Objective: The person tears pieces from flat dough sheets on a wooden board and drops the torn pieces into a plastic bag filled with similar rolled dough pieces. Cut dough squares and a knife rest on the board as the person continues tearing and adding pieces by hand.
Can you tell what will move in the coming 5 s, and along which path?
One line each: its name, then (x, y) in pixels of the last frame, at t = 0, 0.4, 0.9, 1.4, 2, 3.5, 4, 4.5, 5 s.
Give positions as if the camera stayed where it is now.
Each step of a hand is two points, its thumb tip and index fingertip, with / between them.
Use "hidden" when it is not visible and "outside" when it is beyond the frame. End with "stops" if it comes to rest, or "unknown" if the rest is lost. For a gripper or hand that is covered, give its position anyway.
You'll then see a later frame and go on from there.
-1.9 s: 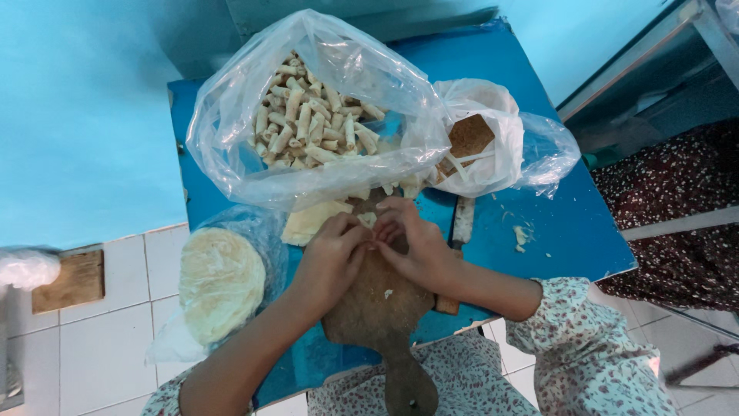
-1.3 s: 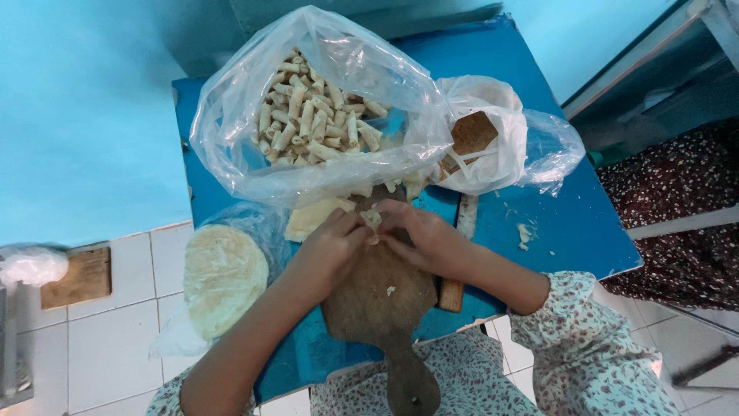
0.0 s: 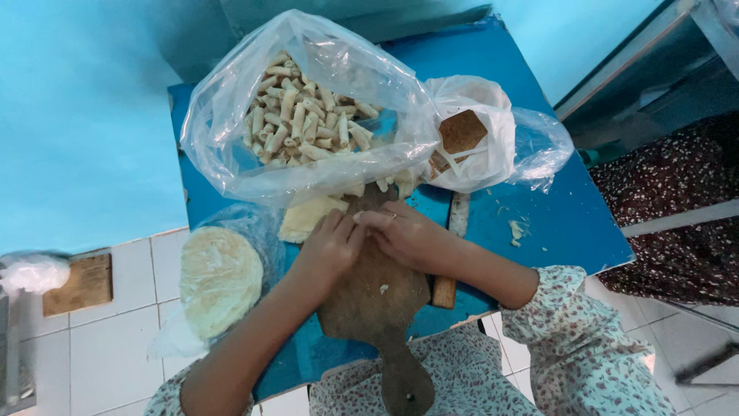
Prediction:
left hand: (353, 247)/(361, 224) (352, 242)/(358, 235) (359, 242)/(359, 230) (357, 237)/(357, 228) (345, 220)/(348, 198) (358, 245)/(354, 221) (360, 247)/(356, 218) (363, 242)/(348, 229) (352, 238)/(346, 225)
right hand: (374, 234)/(361, 215) (380, 235)/(373, 222) (371, 238)/(364, 215) (377, 236)/(365, 217) (377, 238)/(354, 208) (379, 231)/(376, 203) (375, 248)/(376, 217) (391, 243)/(383, 201) (389, 241)/(369, 226)

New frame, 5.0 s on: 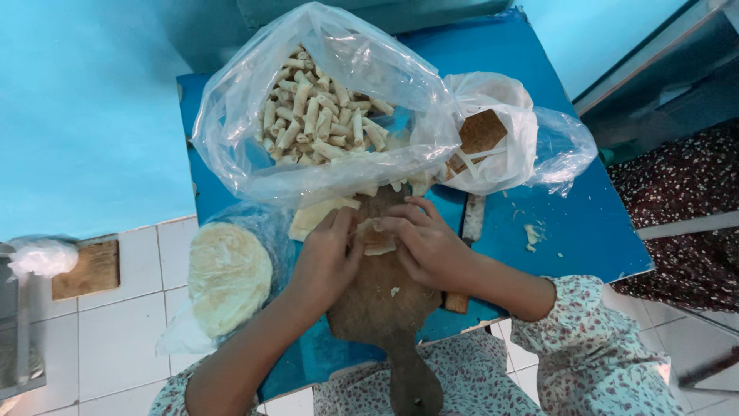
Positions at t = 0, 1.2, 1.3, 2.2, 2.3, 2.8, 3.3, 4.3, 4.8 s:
left hand: (362, 235)/(356, 222) (365, 235)/(364, 224) (365, 240)/(366, 228) (373, 245)/(366, 226) (371, 246)/(367, 225) (371, 259)/(371, 245) (358, 254)/(373, 238) (367, 241)/(372, 227) (360, 236)/(367, 222)
right hand: (399, 240)/(380, 224) (400, 238)/(395, 208) (399, 238)/(395, 204) (386, 243)/(387, 216) (385, 246)/(387, 218) (392, 257)/(386, 226) (388, 246)/(383, 220) (390, 235)/(383, 209) (385, 237)/(380, 221)

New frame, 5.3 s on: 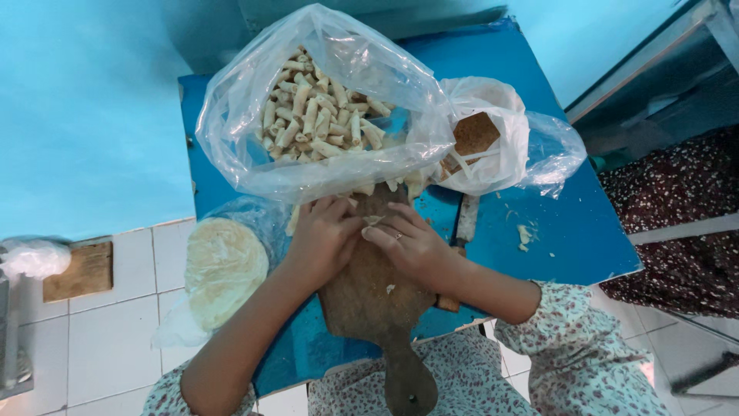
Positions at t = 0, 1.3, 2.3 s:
small dough wrapper with brown filling: (371, 221) (386, 239) (385, 234)
left hand: (357, 236)/(362, 225) (369, 252)/(383, 231) (371, 246)/(375, 229)
right hand: (382, 249)/(368, 231) (391, 236)/(392, 196) (392, 247)/(405, 210)

